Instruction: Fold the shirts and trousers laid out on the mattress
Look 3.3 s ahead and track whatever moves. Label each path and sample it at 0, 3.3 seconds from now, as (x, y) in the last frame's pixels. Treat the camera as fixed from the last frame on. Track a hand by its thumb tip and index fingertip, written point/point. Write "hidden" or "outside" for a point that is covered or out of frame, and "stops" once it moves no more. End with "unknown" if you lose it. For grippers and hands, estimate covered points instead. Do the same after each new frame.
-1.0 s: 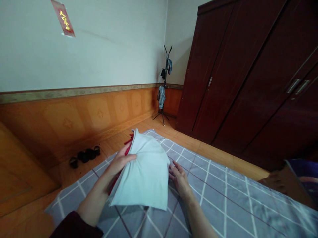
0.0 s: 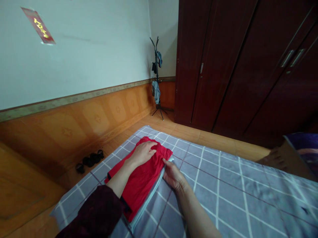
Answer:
pale gray-white shirt: (147, 202) (157, 210)

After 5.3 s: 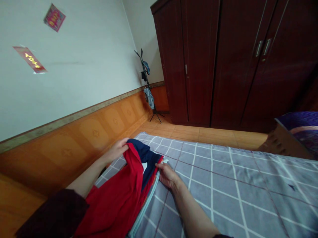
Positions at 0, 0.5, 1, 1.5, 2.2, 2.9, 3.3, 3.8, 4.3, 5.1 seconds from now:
red shirt: (117, 198) (94, 185) (64, 168) (126, 192) (129, 193) (129, 196) (129, 196) (129, 193) (129, 191) (100, 198)
navy shirt with pale trim: (147, 159) (128, 174) (98, 199) (144, 196) (146, 191) (146, 191) (146, 191) (146, 190) (146, 190) (127, 184)
red shirt: (148, 188) (148, 188) (148, 188) (148, 188) (148, 188) (148, 188) (148, 188) (148, 188) (135, 214) (142, 177)

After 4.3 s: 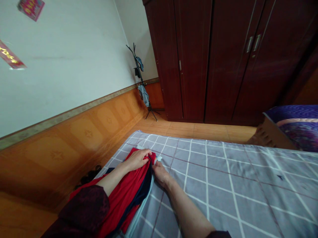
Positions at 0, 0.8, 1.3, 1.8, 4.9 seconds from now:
red shirt: (124, 193) (92, 203) (66, 210) (28, 221) (117, 192)
navy shirt with pale trim: (142, 190) (121, 186) hidden hidden (133, 185)
red shirt: (130, 217) (137, 178) (110, 190) (66, 211) (137, 205)
left hand: (147, 159)/(152, 157) (104, 156)/(103, 158) unknown
right hand: (148, 167)/(146, 161) (148, 163)/(145, 160) (149, 164)/(147, 162) (149, 165)/(148, 161) (146, 165)/(146, 154)

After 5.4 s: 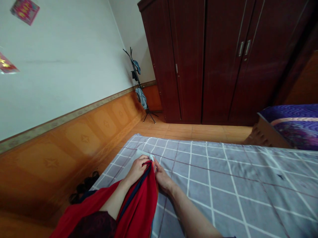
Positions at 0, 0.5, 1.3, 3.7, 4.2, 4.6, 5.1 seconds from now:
red shirt: (94, 204) (88, 209) (83, 212) hidden (128, 192) (128, 188) (132, 190)
navy shirt with pale trim: (134, 190) (139, 193) (140, 197) hidden hidden (108, 173) (115, 179)
red shirt: (142, 208) (144, 214) (144, 215) hidden hidden (99, 175) (103, 178)
orange and gray striped shirt: (154, 167) (155, 171) hidden hidden hidden hidden (100, 212)
pale gray-white shirt: (144, 155) (144, 157) (143, 160) hidden hidden outside (84, 213)
left hand: (146, 165)/(154, 165) (143, 169)/(150, 171) (141, 171)/(147, 167) unknown
right hand: (149, 172)/(149, 157) (158, 162)/(156, 151) (153, 166)/(152, 166) (159, 159)/(158, 158) (156, 162)/(154, 159) (152, 164)/(152, 158) (150, 163)/(153, 159)

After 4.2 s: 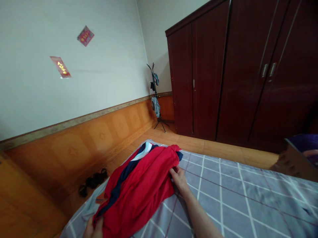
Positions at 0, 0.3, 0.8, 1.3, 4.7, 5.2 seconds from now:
red shirt: (142, 188) (143, 184) (145, 188) (143, 188) (203, 203) (209, 206)
navy shirt with pale trim: hidden (125, 168) (125, 176) (122, 177) (131, 193) (131, 193)
red shirt: hidden (117, 168) (116, 173) (112, 174) (112, 183) (112, 183)
orange and gray striped shirt: hidden hidden (111, 202) (110, 201) (97, 219) (97, 219)
pale gray-white shirt: hidden (109, 225) (99, 199) (97, 200) (95, 212) (95, 212)
right hand: (168, 167)/(167, 164) (165, 168)/(165, 163) (163, 167)/(165, 164) (156, 159)/(160, 165) unknown

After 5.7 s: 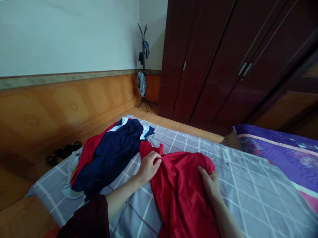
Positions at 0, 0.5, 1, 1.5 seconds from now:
red shirt: (183, 192) (189, 205) (183, 196) (185, 199)
left hand: (159, 160)/(162, 162) (168, 186)/(168, 184) (142, 164)/(142, 164) (164, 223)/(173, 224)

